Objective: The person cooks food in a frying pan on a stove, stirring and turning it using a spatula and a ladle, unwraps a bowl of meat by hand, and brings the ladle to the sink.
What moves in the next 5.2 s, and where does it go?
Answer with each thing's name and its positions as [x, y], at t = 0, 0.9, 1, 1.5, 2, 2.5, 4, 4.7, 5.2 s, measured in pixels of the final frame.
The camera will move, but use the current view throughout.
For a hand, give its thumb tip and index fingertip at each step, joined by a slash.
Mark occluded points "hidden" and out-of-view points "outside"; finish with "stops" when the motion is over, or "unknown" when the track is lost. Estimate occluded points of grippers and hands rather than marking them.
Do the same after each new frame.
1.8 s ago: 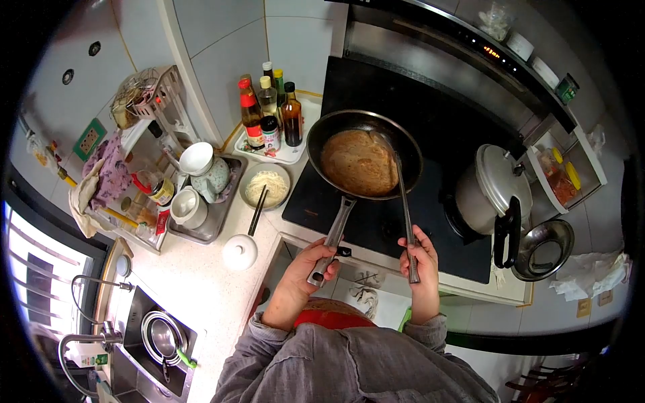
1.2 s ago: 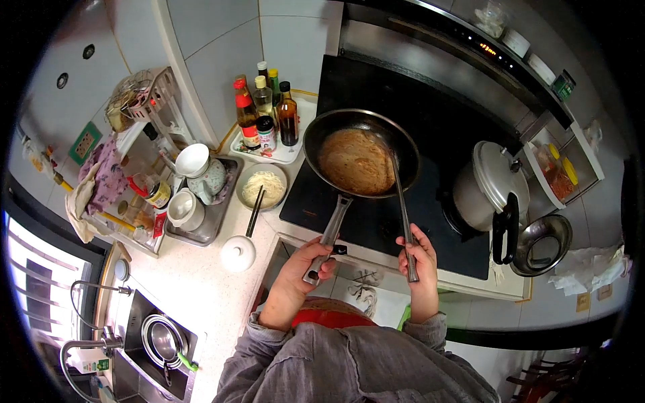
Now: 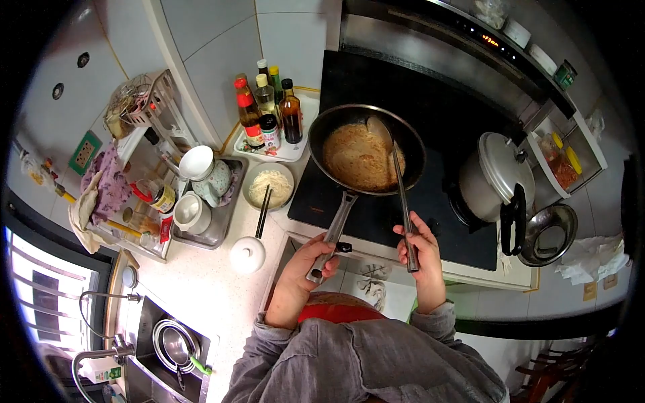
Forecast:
long-handled steel ladle: [398, 176] [400, 171] [396, 170] [385, 174] [416, 174] [420, 174] [395, 184] [413, 193] [416, 196]
right hand: [412, 234]/[412, 213] [407, 229]/[413, 207] [404, 228]/[410, 205] [396, 234]/[402, 209] [415, 235]/[423, 210] [431, 238]/[438, 211] [423, 239]/[421, 216] [443, 251]/[439, 225] [452, 254]/[447, 227]

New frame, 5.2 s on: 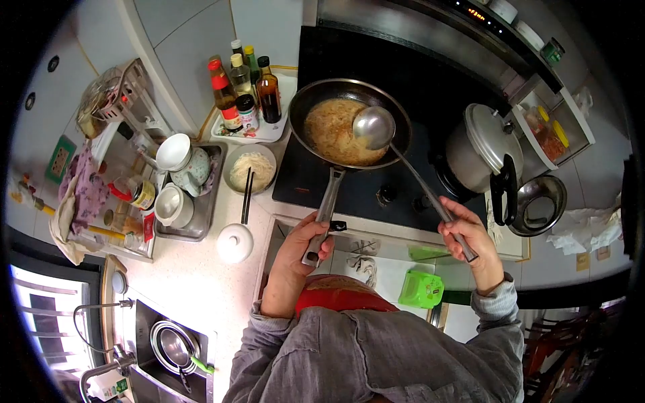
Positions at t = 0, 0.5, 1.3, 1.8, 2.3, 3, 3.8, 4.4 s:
long-handled steel ladle: [408, 168] [394, 176] [433, 170] [413, 178] [405, 161] [385, 170] [386, 165] [191, 384]
left hand: [325, 224]/[328, 216] [327, 225]/[329, 216] [329, 227]/[333, 216] [330, 226]/[332, 216] [330, 226]/[333, 217] [328, 226]/[331, 216] [312, 270]/[317, 266] [224, 387]/[230, 373]
right hand: [450, 226]/[442, 199] [451, 225]/[433, 202] [483, 219]/[470, 194] [475, 224]/[455, 200] [450, 215]/[438, 187] [434, 221]/[420, 196] [444, 213]/[427, 184] [271, 398]/[242, 376]

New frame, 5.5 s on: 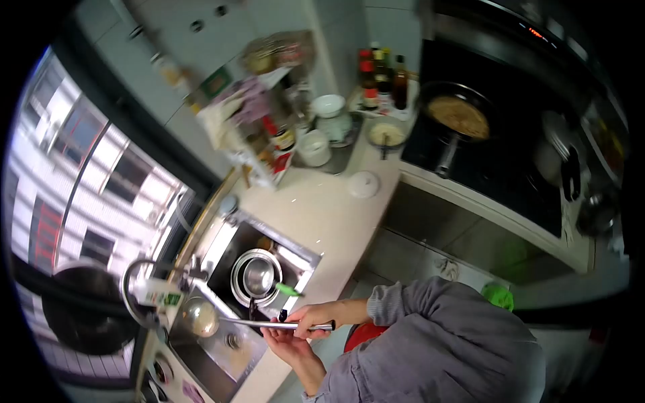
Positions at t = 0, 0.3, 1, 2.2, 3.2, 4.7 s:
long-handled steel ladle: [247, 322] [341, 203] [499, 118] [510, 123] [508, 123] [493, 119]
left hand: [261, 329]/[275, 320] [334, 257]/[348, 251] [443, 180]/[440, 185] [488, 176]/[494, 165] stops
right hand: [300, 334]/[289, 334] [415, 250]/[386, 237] [507, 159]/[509, 147] [525, 164]/[522, 152] [529, 156]/[521, 149] [516, 151]/[507, 145]

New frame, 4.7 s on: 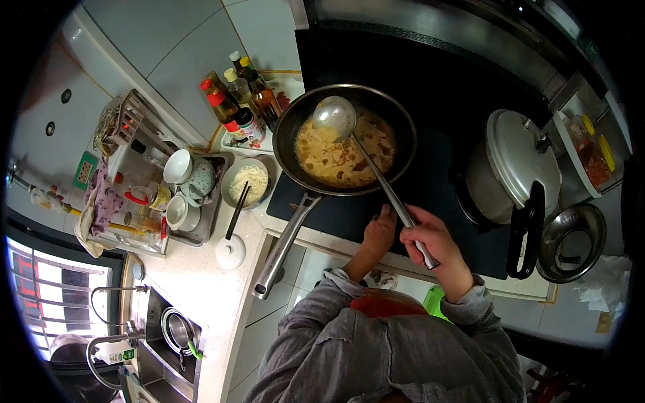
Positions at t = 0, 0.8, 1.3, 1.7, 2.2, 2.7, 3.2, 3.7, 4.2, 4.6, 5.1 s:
long-handled steel ladle: [372, 167] [360, 187] [191, 304] [156, 385] [161, 398] [147, 375] [394, 180] [411, 159] [400, 160] [398, 159] [385, 164]
left hand: [390, 224]/[393, 213] [394, 235]/[387, 214] [256, 337]/[277, 327] [179, 388]/[184, 376] [184, 398]/[184, 388] [178, 391]/[187, 375] [353, 272]/[350, 253] [391, 226]/[398, 213] [395, 223]/[393, 213] stops
right hand: [408, 232]/[400, 207] [417, 267]/[399, 234] [269, 372]/[253, 338] [189, 397]/[182, 388] [197, 401]/[184, 393] [206, 400]/[194, 390] [406, 281]/[418, 243] [429, 237]/[437, 207] [421, 233]/[427, 202] [420, 231]/[424, 202] [418, 234]/[418, 202]

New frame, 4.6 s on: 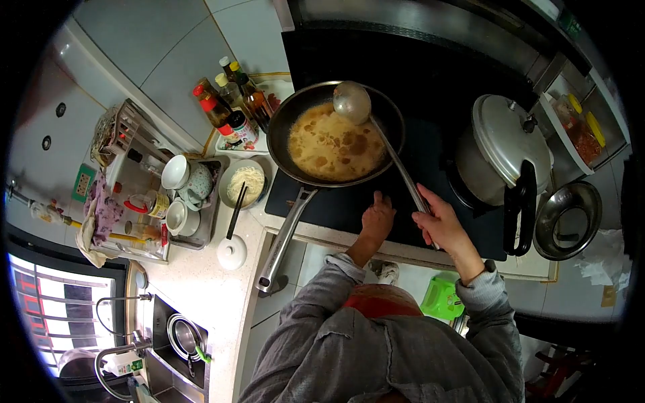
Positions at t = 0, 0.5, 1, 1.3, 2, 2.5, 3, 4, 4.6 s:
long-handled steel ladle: [388, 148] [376, 153] [364, 164] [360, 178] [337, 195] [179, 342] [171, 400] [170, 335] [405, 152]
left hand: [393, 213]/[387, 202] [393, 213]/[386, 201] [393, 212]/[387, 201] [393, 211]/[387, 202] [381, 230]/[375, 221] [211, 351]/[230, 340] [190, 401]/[191, 390] [218, 341]/[225, 338] [388, 229]/[384, 208]
right hand: [415, 215]/[417, 187] [413, 217]/[411, 188] [411, 223]/[403, 197] [414, 232]/[402, 207] [408, 267]/[390, 231] [239, 376]/[223, 352] [207, 399]/[189, 394] [252, 389]/[240, 360] [435, 241]/[441, 202]

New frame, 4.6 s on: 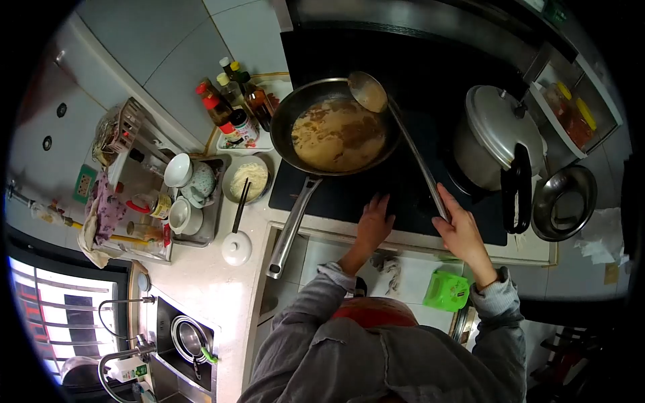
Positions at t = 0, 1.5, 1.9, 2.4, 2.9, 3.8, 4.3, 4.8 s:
long-handled steel ladle: [405, 137] [379, 152] [371, 159] [398, 167] [387, 171] [377, 166] [370, 166] [366, 175]
left hand: [392, 217]/[387, 196] [364, 235]/[360, 224] [361, 240]/[358, 230] [363, 246]/[361, 237] [360, 248]/[358, 239] [356, 247]/[355, 238] stops
right hand: [439, 221]/[441, 183] [415, 204]/[412, 177] [422, 208]/[413, 185] [451, 219]/[439, 192] [447, 224]/[435, 196] [437, 210]/[420, 188] [426, 214]/[413, 188] [434, 214]/[415, 193]

